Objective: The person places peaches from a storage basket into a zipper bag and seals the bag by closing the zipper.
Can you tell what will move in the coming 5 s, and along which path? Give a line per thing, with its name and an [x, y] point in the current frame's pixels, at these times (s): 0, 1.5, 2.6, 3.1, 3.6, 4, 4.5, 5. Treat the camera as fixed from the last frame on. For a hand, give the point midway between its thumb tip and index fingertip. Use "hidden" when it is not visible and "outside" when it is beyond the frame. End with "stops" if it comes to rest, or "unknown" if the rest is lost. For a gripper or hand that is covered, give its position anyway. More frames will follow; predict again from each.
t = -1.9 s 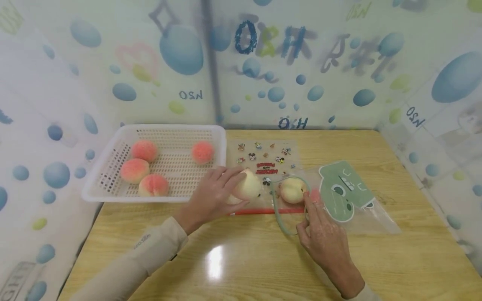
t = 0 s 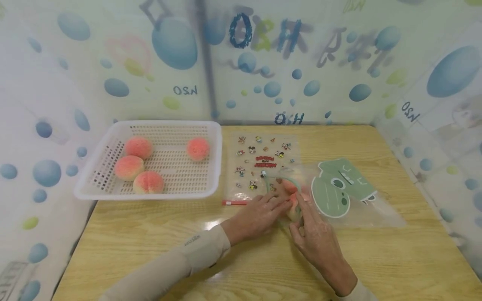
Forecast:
pink and yellow peach: [139, 149] [139, 149] [139, 149] [140, 148] [144, 151] [147, 153] [150, 155] [169, 155]
pink and yellow peach: [287, 188] [297, 183] stops
left hand: [279, 212] [235, 189] [152, 145] [140, 145] [142, 150] [147, 151] [151, 155] [167, 159]
right hand: [292, 208] [301, 201] [303, 202] [304, 204] stops

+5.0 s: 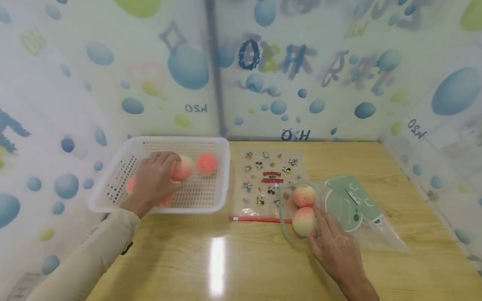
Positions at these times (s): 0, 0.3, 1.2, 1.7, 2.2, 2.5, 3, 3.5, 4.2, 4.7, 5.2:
pink and yellow peach: [181, 168] [200, 170] [252, 194] [280, 212] [285, 213] [292, 216] [298, 213] [307, 209] [312, 210] stops
pink and yellow peach: [304, 196] [304, 196] [304, 196] [304, 196] [304, 196] [301, 201] [309, 190] [312, 187] stops
left hand: [178, 172] [196, 172] [249, 196] [276, 215] [283, 217] [285, 220] [287, 215] [299, 220] [282, 222] [262, 201] [243, 189]

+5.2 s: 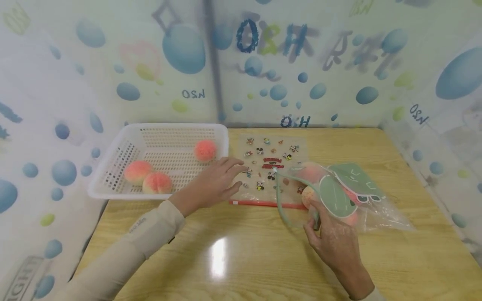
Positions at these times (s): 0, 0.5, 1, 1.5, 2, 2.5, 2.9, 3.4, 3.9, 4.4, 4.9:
pink and yellow peach: [205, 150] [205, 150] [205, 150] [207, 151] [208, 156] [208, 158] [205, 158] [209, 156] [216, 159] [249, 174] [281, 195]
left hand: [241, 177] [220, 161] [199, 151] [203, 153] [206, 153] [208, 157] [204, 159] [208, 160] [214, 164] [245, 180] [276, 200]

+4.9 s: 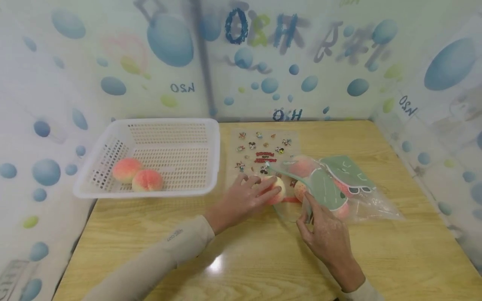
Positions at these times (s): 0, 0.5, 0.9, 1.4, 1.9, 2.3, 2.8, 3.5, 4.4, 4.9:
clear zipper bag with green cartoon print: [328, 189] [330, 190] [329, 190] [327, 191] [329, 190] [330, 185] [341, 185] [364, 179] [354, 200] [341, 209]
pink and yellow peach: [273, 190] [286, 188] [286, 178] [287, 176] [287, 176] [292, 173] [315, 166] [342, 172] hidden hidden
left hand: [268, 195] [278, 195] [276, 196] [272, 190] [264, 166] [267, 160] [282, 144] [305, 129] [299, 165] [295, 182]
right hand: [301, 206] [299, 208] [297, 210] [297, 210] [301, 208] [320, 202] [384, 189] [459, 173] [428, 189] [378, 197]

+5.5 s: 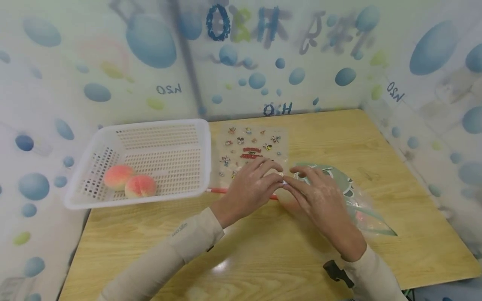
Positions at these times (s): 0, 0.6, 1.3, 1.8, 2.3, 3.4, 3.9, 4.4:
clear zipper bag with green cartoon print: [337, 199] [339, 200] [338, 201] [331, 200] [321, 199] [317, 203] [315, 205] [316, 207]
left hand: [279, 182] [276, 183] [274, 186] [271, 184] [265, 186] [261, 191] [259, 188] [256, 185]
right hand: [282, 184] [287, 186] [294, 193] [300, 195] [303, 198] [315, 213] [329, 214] [341, 217]

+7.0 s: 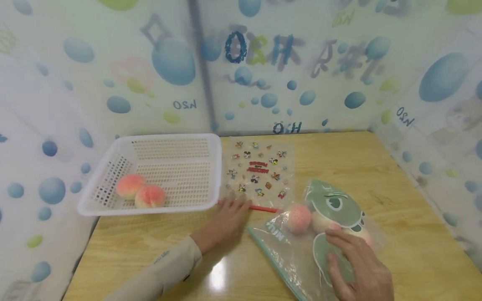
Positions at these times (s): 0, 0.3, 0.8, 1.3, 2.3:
clear zipper bag with green cartoon print: [318, 240] [317, 238] [318, 236] [324, 228] [331, 209]
right hand: [321, 249] [288, 240] [293, 245] [302, 237] [319, 223]

